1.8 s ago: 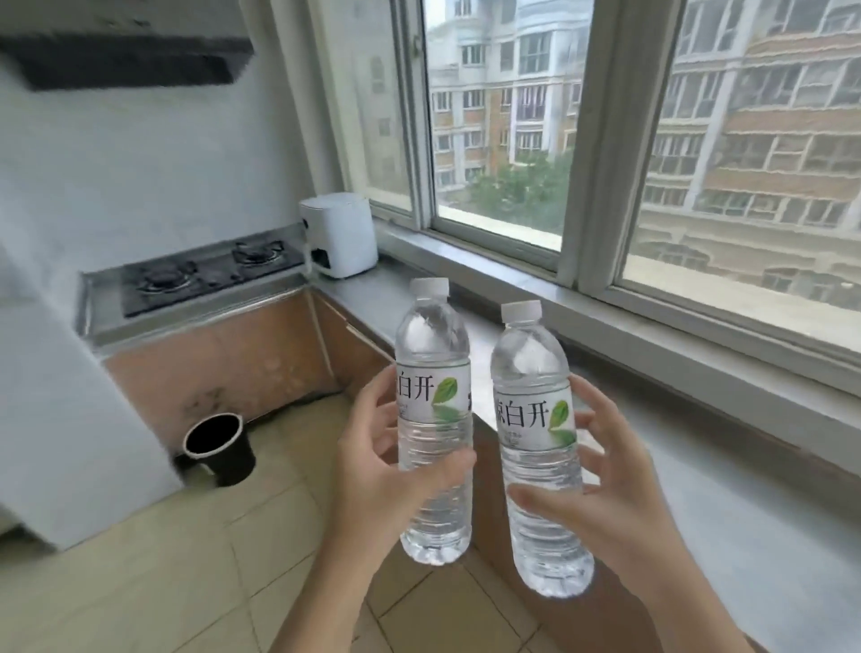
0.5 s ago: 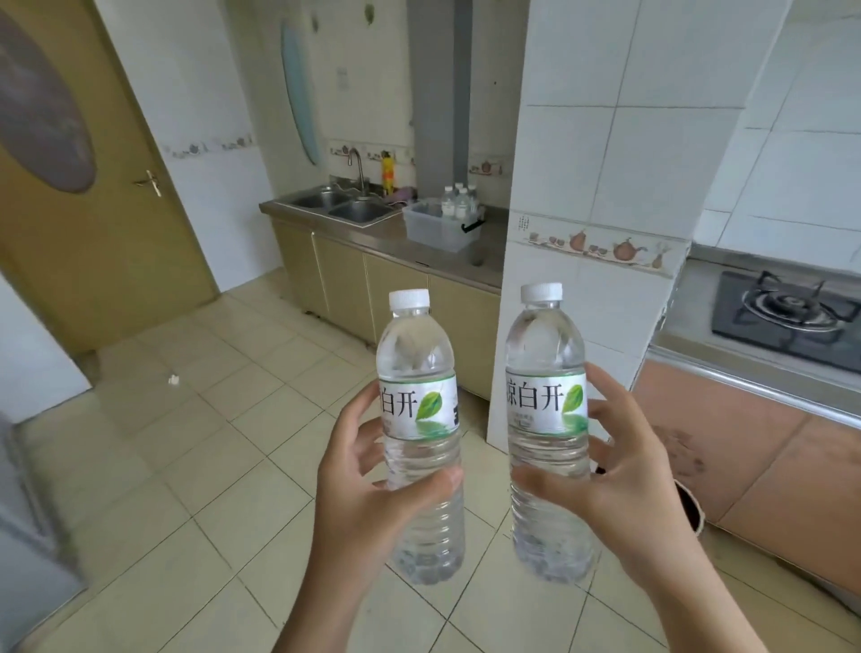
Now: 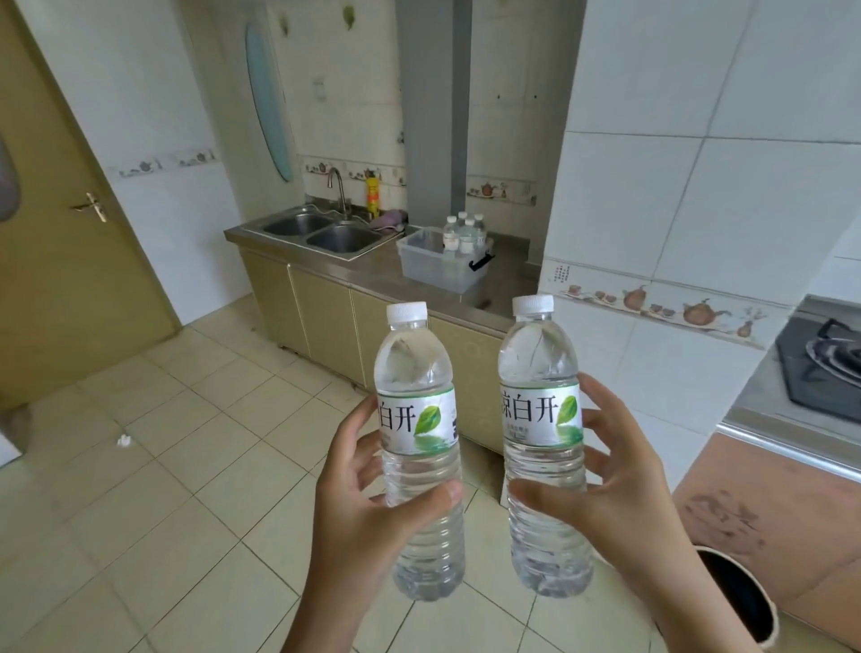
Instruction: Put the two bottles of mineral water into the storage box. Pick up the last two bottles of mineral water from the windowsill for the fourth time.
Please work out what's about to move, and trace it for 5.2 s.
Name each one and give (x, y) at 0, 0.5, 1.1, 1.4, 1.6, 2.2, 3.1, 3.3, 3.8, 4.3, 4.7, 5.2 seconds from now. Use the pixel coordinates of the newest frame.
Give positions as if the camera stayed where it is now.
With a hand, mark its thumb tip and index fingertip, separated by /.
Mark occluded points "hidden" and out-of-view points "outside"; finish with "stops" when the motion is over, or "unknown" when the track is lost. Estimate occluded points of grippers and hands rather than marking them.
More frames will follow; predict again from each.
water bottle with green leaf label: (420, 452) (357, 282) (308, 223) (332, 213) (355, 207) (399, 186) (432, 213) (435, 224) (430, 232) (430, 232) (430, 232) hidden
water bottle with green leaf label: (543, 448) (424, 290) (363, 246) (383, 236) (401, 231) (419, 197) (449, 226) (448, 234) (448, 235) (448, 235) (448, 235) hidden
left hand: (460, 508)/(391, 398) (378, 301)/(340, 257) (318, 236)/(302, 207) (340, 226)/(330, 199) (362, 218)/(353, 195) (403, 195)/(399, 177) (437, 220)/(438, 208) (440, 231)/(439, 220) (443, 211)/(444, 202) (442, 202)/(447, 196) (439, 237)/(458, 245) (449, 315)/(477, 327)
right hand: (514, 502)/(575, 387) (405, 310)/(426, 250) (342, 257)/(366, 216) (362, 244)/(386, 210) (381, 236)/(406, 205) (404, 202)/(423, 177) (439, 224)/(454, 209) (445, 229)/(454, 216) (445, 214)/(451, 206) (442, 202)/(454, 203) (430, 241)/(450, 249) (413, 321)/(433, 348)

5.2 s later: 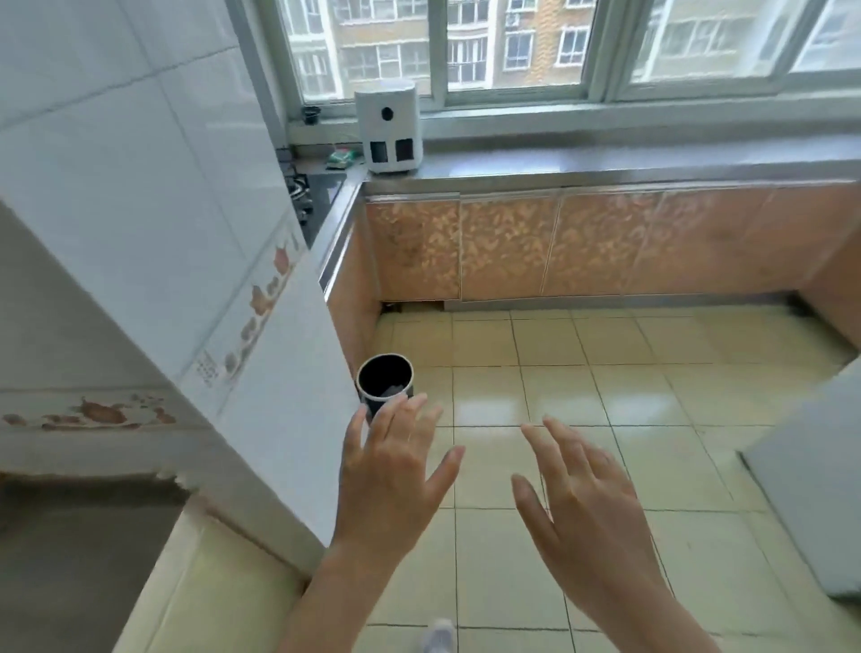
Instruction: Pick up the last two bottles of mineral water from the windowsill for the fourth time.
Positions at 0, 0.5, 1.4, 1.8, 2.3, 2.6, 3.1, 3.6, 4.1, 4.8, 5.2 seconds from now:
left hand: (454, 446)/(435, 414) (581, 284)/(567, 268) (757, 167)/(752, 157) (800, 133)/(800, 125) outside outside outside outside outside outside outside
right hand: (525, 481)/(530, 442) (612, 298)/(620, 294) (777, 175)/(789, 175) (811, 143)/(826, 144) outside outside outside outside outside outside outside

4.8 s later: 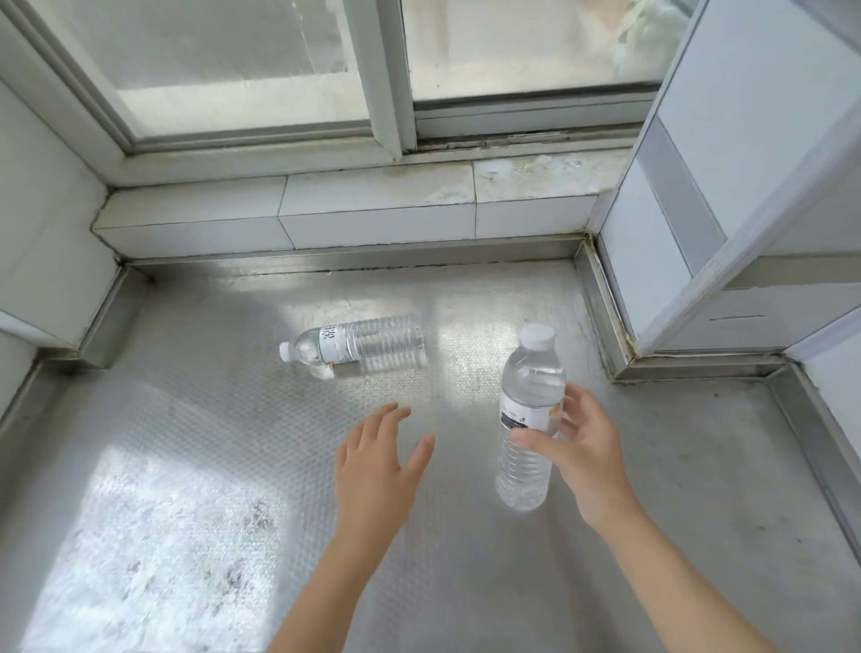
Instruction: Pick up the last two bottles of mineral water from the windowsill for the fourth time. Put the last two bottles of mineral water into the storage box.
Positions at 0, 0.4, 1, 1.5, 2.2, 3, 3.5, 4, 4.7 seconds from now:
water bottle with green leaf label: (354, 342) (356, 341) (351, 362) (351, 364) (432, 453) hidden hidden hidden hidden
water bottle with black and white label: (530, 419) (461, 385) (455, 381) (449, 407) (564, 570) hidden hidden hidden hidden
left hand: (428, 433)/(406, 404) (381, 361)/(365, 303) (366, 360)/(346, 318) (366, 373)/(338, 328) (453, 516)/(425, 389) unknown
right hand: (513, 438)/(538, 386) (449, 382)/(484, 327) (441, 375)/(484, 327) (428, 402)/(476, 349) (524, 591)/(634, 502) unknown

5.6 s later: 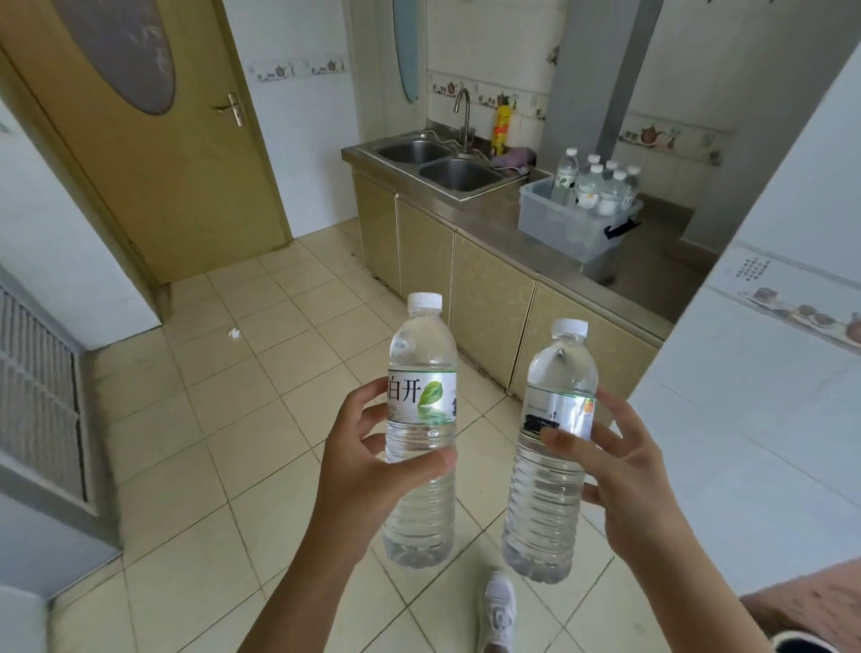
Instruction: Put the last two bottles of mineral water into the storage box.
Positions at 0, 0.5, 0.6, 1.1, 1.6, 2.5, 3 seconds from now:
water bottle with green leaf label: (421, 431) (463, 237) (461, 222) (461, 162) (523, 143) (559, 167) (556, 184)
water bottle with black and white label: (552, 452) (528, 247) (520, 231) (499, 178) (543, 151) (575, 165) (569, 180)
left hand: (451, 464)/(398, 381) (480, 249)/(446, 218) (476, 234)/(447, 203) (467, 171)/(460, 149) (526, 151)/(525, 133) (562, 174)/(562, 161) (554, 193)/(561, 176)
right hand: (546, 447)/(574, 384) (526, 237)/(540, 216) (518, 222)/(532, 204) (494, 172)/(518, 160) (540, 146)/(566, 138) (562, 170)/(589, 155) (563, 183)/(581, 168)

